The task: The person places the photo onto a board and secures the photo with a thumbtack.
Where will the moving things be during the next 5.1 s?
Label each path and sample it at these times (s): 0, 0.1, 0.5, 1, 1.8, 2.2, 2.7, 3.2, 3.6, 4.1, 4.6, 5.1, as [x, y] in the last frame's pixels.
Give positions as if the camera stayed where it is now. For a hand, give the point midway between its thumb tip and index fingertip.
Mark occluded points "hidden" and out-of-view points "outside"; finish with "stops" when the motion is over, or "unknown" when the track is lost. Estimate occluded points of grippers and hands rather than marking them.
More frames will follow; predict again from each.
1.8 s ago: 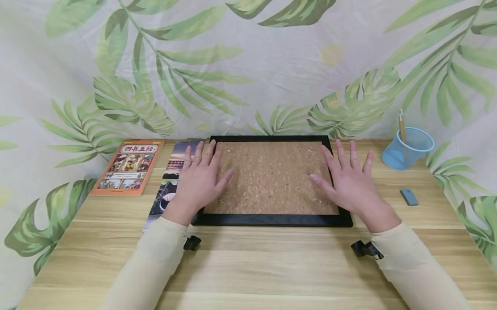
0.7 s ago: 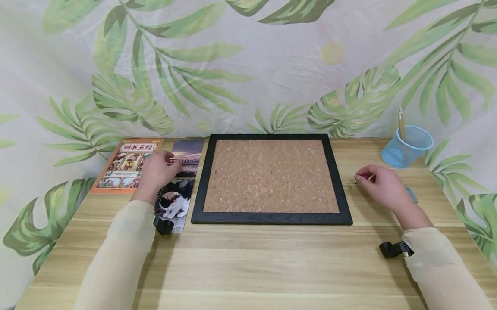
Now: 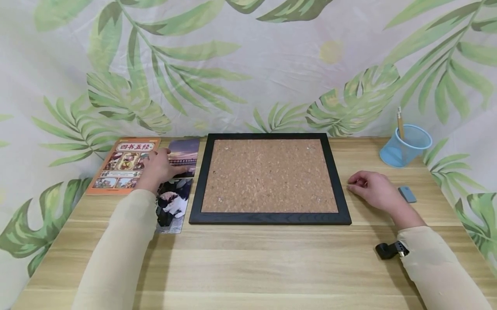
sunset bridge photo: [182, 158] [180, 157] [178, 156] [171, 158] [211, 165] [227, 168] [239, 171] [244, 171] stops
small metal thumbtack: [347, 185] [346, 185] [346, 185] [346, 185] [336, 181] [323, 175] [305, 172] [283, 167] [264, 163] [248, 156] stops
left hand: [171, 158] [170, 157] [164, 153] [153, 154] [193, 162] [211, 166] [224, 169] [228, 171] stops
right hand: [339, 184] [339, 184] [337, 185] [338, 185] [328, 178] [314, 175] [297, 172] [274, 165] [256, 161] [240, 153] [236, 151] [236, 152]

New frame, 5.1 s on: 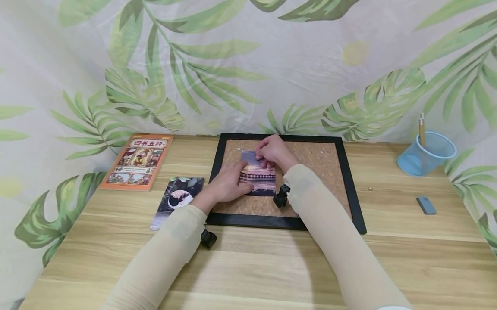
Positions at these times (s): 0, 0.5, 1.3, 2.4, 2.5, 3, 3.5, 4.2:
black and white cat photo: [177, 201] [177, 201] [177, 201] [177, 201] [177, 201] [177, 201] [190, 206] [189, 195]
left hand: [241, 173] [241, 172] [241, 172] [213, 174] [205, 175] [171, 192] [170, 194] [161, 180]
right hand: [248, 153] [250, 153] [250, 153] [293, 165] [302, 167] [352, 179] [365, 187] [361, 186]

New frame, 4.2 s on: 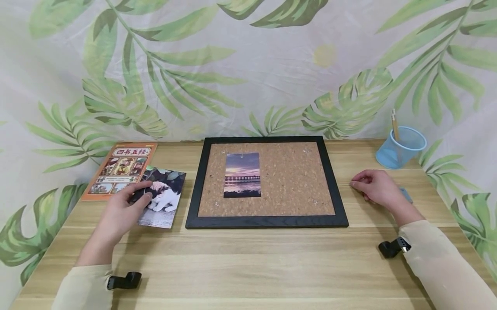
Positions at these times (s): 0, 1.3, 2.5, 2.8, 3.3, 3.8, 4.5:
black and white cat photo: [162, 198] [265, 175] [291, 176] [293, 175] [292, 175] [291, 174] hidden
small metal thumbtack: [351, 183] [349, 185] [318, 168] [303, 161] [290, 156] stops
left hand: [145, 187] [248, 171] [275, 171] stops
right hand: [342, 182] [340, 184] [307, 167] [293, 162] [281, 155] stops

